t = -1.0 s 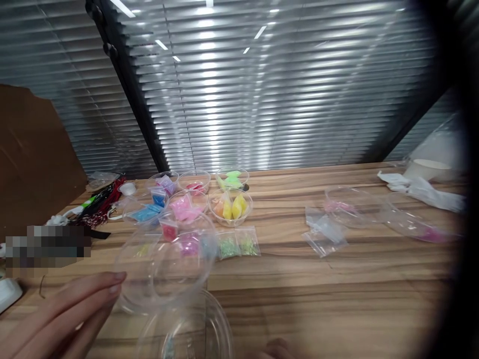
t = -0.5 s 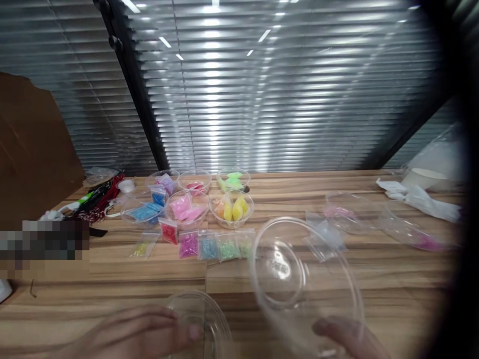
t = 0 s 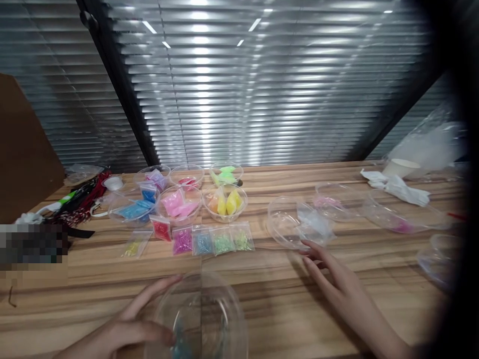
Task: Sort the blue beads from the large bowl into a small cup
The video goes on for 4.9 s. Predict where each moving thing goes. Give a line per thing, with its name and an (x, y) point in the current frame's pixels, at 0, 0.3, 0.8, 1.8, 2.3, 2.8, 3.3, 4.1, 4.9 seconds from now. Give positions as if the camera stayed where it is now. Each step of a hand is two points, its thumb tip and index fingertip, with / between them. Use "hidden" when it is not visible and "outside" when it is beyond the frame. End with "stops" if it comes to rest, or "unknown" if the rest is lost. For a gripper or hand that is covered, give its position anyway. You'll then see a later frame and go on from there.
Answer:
empty clear plastic bowl: (295, 221) (280, 218) stops
large clear bowl of blue beads: (199, 321) (215, 295) (216, 307) stops
small zip bag of light blue beads: (202, 241) (202, 241) (202, 241) (203, 243) (203, 238) (205, 237) (214, 242) (206, 239) (209, 245)
left hand: outside/(168, 336) (170, 285)/(186, 256) (198, 257)/(202, 230) (196, 255)/(203, 243) (190, 253)/(200, 245) (190, 259)/(201, 249) (195, 261)/(207, 254) (213, 249)/(213, 226) (214, 256)/(217, 237)
right hand: (308, 261)/(304, 245) (302, 256)/(299, 234) (280, 270)/(266, 256) (231, 232)/(225, 234) (229, 245)/(220, 242) (231, 237)/(219, 226) (228, 240)/(223, 235) (214, 236)/(214, 221) (213, 240)/(210, 226)

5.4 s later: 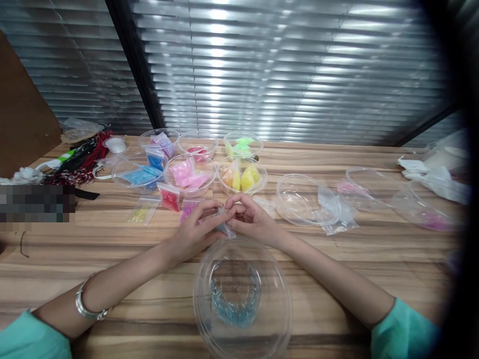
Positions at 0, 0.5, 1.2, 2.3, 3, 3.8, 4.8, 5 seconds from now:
small zip bag of light blue beads: (225, 223) (225, 223) (226, 222) (222, 223) (235, 231) (217, 217) (225, 235) (224, 233)
left hand: (222, 233)/(231, 216) (223, 235)/(231, 217) (221, 229)/(230, 219) (227, 237)/(227, 212) (231, 244)/(238, 220) (224, 227)/(221, 199) (230, 249)/(233, 221) (228, 247)/(231, 219)
right hand: (228, 222)/(228, 210) (226, 223)/(230, 229) (227, 222)/(234, 232) (230, 218)/(235, 226) (235, 224)/(242, 234) (243, 217)/(233, 212) (230, 305)/(219, 295) (230, 305)/(224, 301)

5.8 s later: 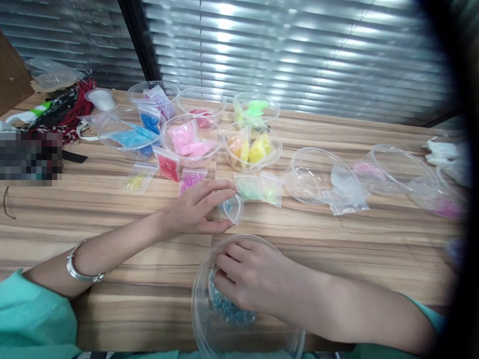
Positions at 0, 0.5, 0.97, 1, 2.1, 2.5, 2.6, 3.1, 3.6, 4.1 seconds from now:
left hand: (231, 224)/(237, 194) (232, 224)/(236, 194) (232, 224)/(236, 194) (232, 224)/(236, 194) (228, 231)/(235, 192) (231, 231)/(229, 205) (231, 230)/(231, 204) (233, 226)/(237, 200) (231, 226)/(240, 199) (231, 226)/(237, 203)
right hand: (230, 276)/(227, 280) (221, 294)/(227, 293) (226, 296)/(220, 285) (226, 295)/(220, 284) (234, 234)/(224, 226) (241, 219)/(228, 210) (242, 219)/(228, 210) (239, 258)/(230, 251) (244, 259)/(241, 263) (244, 256)/(239, 261)

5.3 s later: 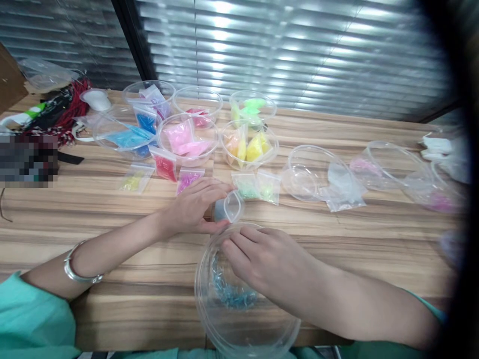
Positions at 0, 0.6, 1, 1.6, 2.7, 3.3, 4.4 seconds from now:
right hand: (246, 254)/(230, 253) (238, 239)/(237, 247) (238, 238)/(239, 244) (244, 223)/(241, 230) (246, 213)/(243, 221) (222, 270)/(223, 262) (235, 269)/(226, 272)

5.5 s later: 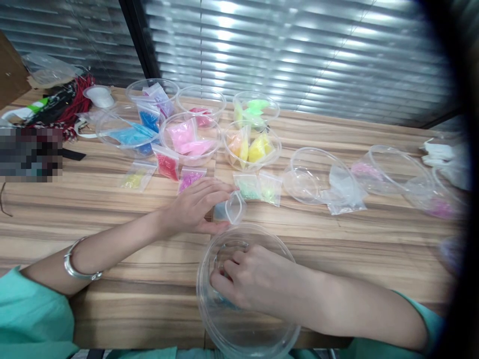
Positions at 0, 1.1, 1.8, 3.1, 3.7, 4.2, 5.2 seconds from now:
right hand: (232, 275)/(222, 278) (227, 273)/(228, 275) (241, 241)/(229, 245) (242, 202)/(243, 209) (240, 203)/(243, 211) (246, 203)/(238, 209) (243, 207)/(235, 213)

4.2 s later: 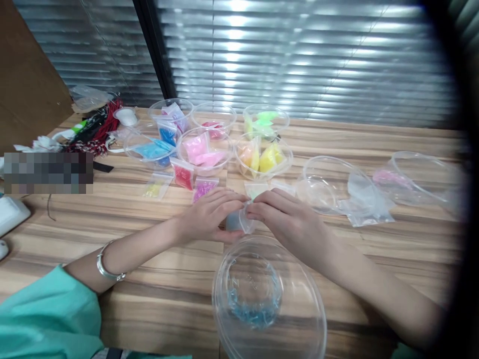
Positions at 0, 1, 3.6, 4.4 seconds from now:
small zip bag of light blue beads: (239, 219) (234, 219) (230, 202) (235, 211)
left hand: (245, 237)/(247, 210) (240, 228)/(249, 207) (236, 206)/(236, 185) (240, 217)/(247, 205)

